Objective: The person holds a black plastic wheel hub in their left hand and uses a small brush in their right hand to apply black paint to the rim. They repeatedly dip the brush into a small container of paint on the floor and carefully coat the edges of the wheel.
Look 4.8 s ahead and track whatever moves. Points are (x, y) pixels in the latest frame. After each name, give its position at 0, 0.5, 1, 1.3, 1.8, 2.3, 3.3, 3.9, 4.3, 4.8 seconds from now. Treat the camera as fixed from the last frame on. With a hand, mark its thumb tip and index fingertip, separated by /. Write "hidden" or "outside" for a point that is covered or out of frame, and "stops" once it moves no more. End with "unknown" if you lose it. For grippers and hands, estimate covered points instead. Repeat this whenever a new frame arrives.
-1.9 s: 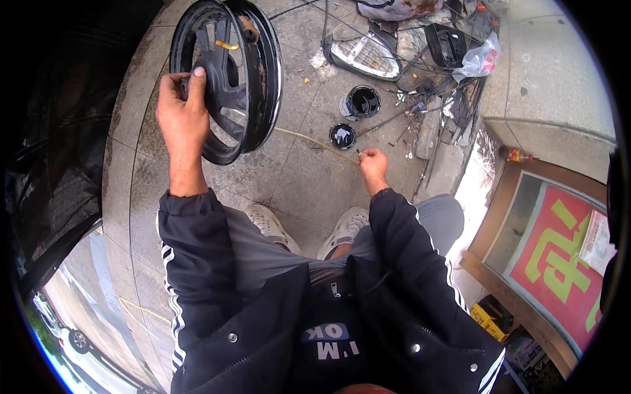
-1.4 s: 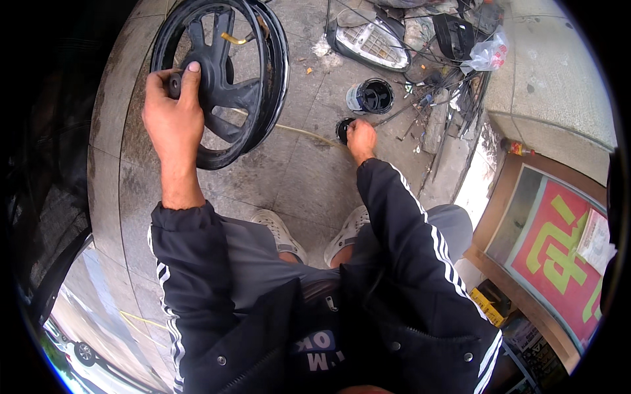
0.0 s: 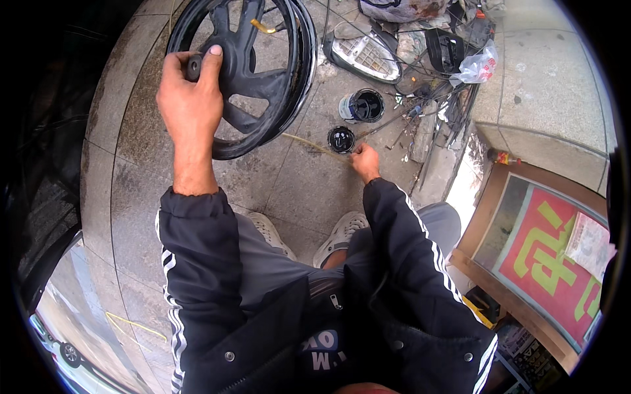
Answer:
black spoked wheel rim: (237, 67) (245, 68) (260, 81) (269, 79) (275, 77) (280, 77) (270, 75) stops
small paint brush: (352, 151) (371, 86) (351, 70) (356, 71) (366, 80) (373, 78) (365, 76) (363, 81) (363, 84) (369, 76)
left hand: (219, 48)/(197, 60) (222, 52)/(206, 68) (244, 67)/(220, 77) (257, 68)/(230, 73) (265, 69)/(238, 71) (272, 74)/(244, 72) (262, 68)/(232, 72) (259, 68)/(230, 71) (253, 68)/(225, 72) (253, 68)/(225, 72)
right hand: (354, 154)/(357, 153) (377, 95)/(376, 87) (361, 75)/(360, 67) (362, 80)/(363, 73) (374, 90)/(372, 82) (385, 94)/(382, 84) (375, 82)/(373, 77) (369, 84)/(377, 83) (369, 87)/(380, 86) (376, 80)/(384, 80)

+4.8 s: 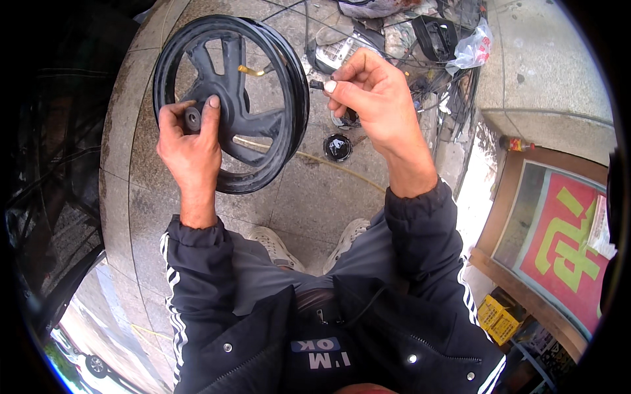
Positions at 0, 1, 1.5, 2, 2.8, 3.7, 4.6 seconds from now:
black spoked wheel rim: (230, 103) (235, 102) (234, 99) (231, 99) (188, 104) (191, 107) (227, 109)
small paint brush: (318, 85) (317, 94) (317, 92) (309, 95) (340, 144) (345, 151) (307, 101)
left hand: (213, 100)/(192, 108) (224, 101)/(200, 104) (215, 95)/(198, 103) (209, 91)/(195, 104) (161, 97)/(155, 115) (165, 98)/(158, 114) (207, 95)/(190, 115)
right hand: (326, 87)/(336, 85) (326, 93)/(333, 89) (325, 97)/(337, 94) (316, 97)/(329, 94) (343, 146)/(345, 145) (346, 154)/(348, 153) (319, 109)/(320, 97)

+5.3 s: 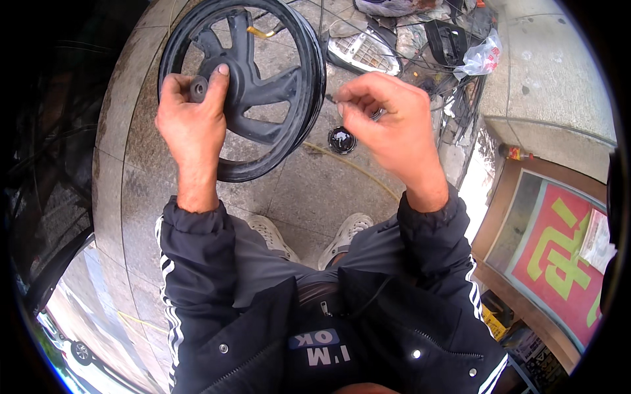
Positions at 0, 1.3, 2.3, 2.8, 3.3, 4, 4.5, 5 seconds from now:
black spoked wheel rim: (240, 85) (241, 84) (232, 80) (230, 80) (225, 79) stops
small paint brush: (331, 99) (328, 89) (298, 140) (307, 109) (287, 134) (304, 104) (311, 85) (304, 117)
left hand: (225, 69)/(201, 88) (230, 68)/(205, 87) (212, 60)/(193, 83) (209, 64)/(188, 86) (202, 61)/(186, 86) stops
right hand: (350, 106)/(344, 94) (342, 100)/(338, 90) (310, 144)/(310, 139) (317, 114)/(321, 113) (297, 136)/(304, 135) (311, 107)/(316, 108) (319, 88)/(328, 88) (318, 119)/(321, 113)

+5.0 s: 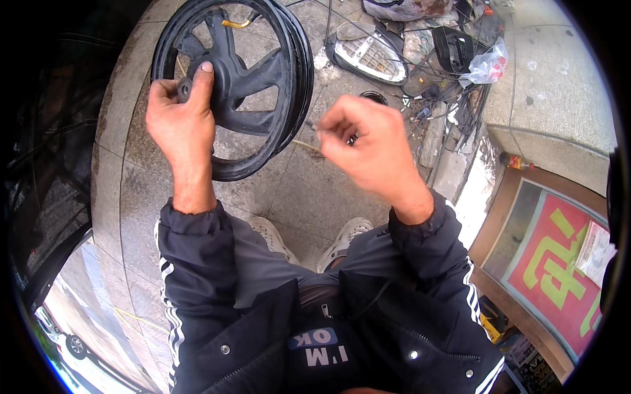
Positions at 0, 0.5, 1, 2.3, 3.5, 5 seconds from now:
black spoked wheel rim: (231, 84) (238, 84) (234, 84) (220, 78) (225, 76) (285, 85)
small paint brush: (314, 126) (335, 66) (323, 85) (291, 125) (292, 132) (364, 81)
left hand: (209, 64)/(190, 90) (221, 69)/(196, 91) (216, 69)/(193, 92) (196, 61)/(178, 90) (200, 60)/(183, 87) (251, 74)/(243, 77)
right hand: (328, 129)/(331, 123) (346, 68)/(349, 67) (335, 89)/(340, 89) (304, 130)/(308, 130) (300, 137)/(303, 133) (380, 84)/(397, 65)

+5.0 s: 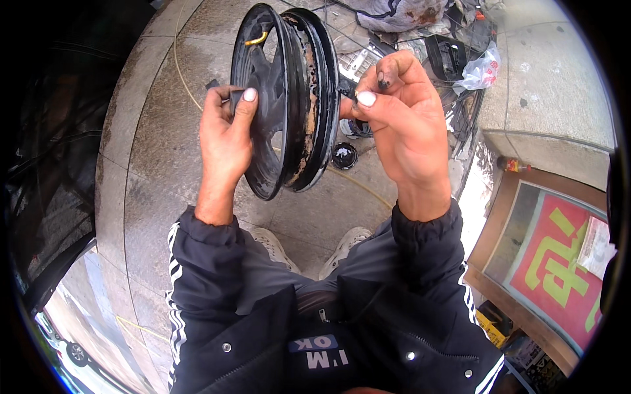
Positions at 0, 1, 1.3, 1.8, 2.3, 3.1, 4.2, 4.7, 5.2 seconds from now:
black spoked wheel rim: (282, 100) (273, 104) (264, 104) (250, 104) (240, 98) (217, 98) (233, 89) stops
small paint brush: (351, 96) (330, 115) (320, 149) (316, 124) (304, 126) (350, 154) (331, 116) (316, 108) (316, 83)
left hand: (251, 91)/(243, 94) (240, 91)/(235, 97) (233, 94)/(225, 102) (220, 94)/(209, 104) (211, 90)/(198, 104) (187, 86)/(174, 101) (210, 75)/(194, 92) (216, 77)/(195, 94) (216, 75)/(196, 91)
right hand: (365, 98)/(380, 79) (340, 127)/(366, 106) (339, 145)/(357, 130) (330, 133)/(348, 121) (314, 135)/(329, 122) (350, 156)/(352, 155) (340, 119)/(343, 112) (328, 105)/(328, 101) (327, 94)/(326, 90)

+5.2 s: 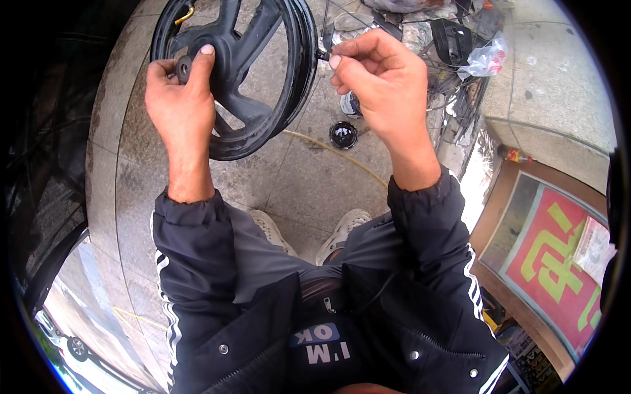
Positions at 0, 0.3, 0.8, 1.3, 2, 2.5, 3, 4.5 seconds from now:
small paint brush: (324, 56) (323, 52) (318, 70) (309, 65) (304, 65) (294, 88) (275, 121) (277, 116)
left hand: (211, 47)/(187, 65) (209, 50)/(185, 68) (207, 50)/(185, 70) (204, 50)/(183, 67) (200, 49)/(181, 67) (200, 50)/(179, 67) (197, 49)/(181, 68) (194, 55)/(187, 73)
right hand: (337, 68)/(335, 64) (334, 59)/(332, 55) (334, 70)/(332, 56) (332, 74)/(323, 67) (323, 89)/(317, 77) (312, 97)/(306, 86) (294, 134)/(289, 123) (294, 127)/(285, 119)

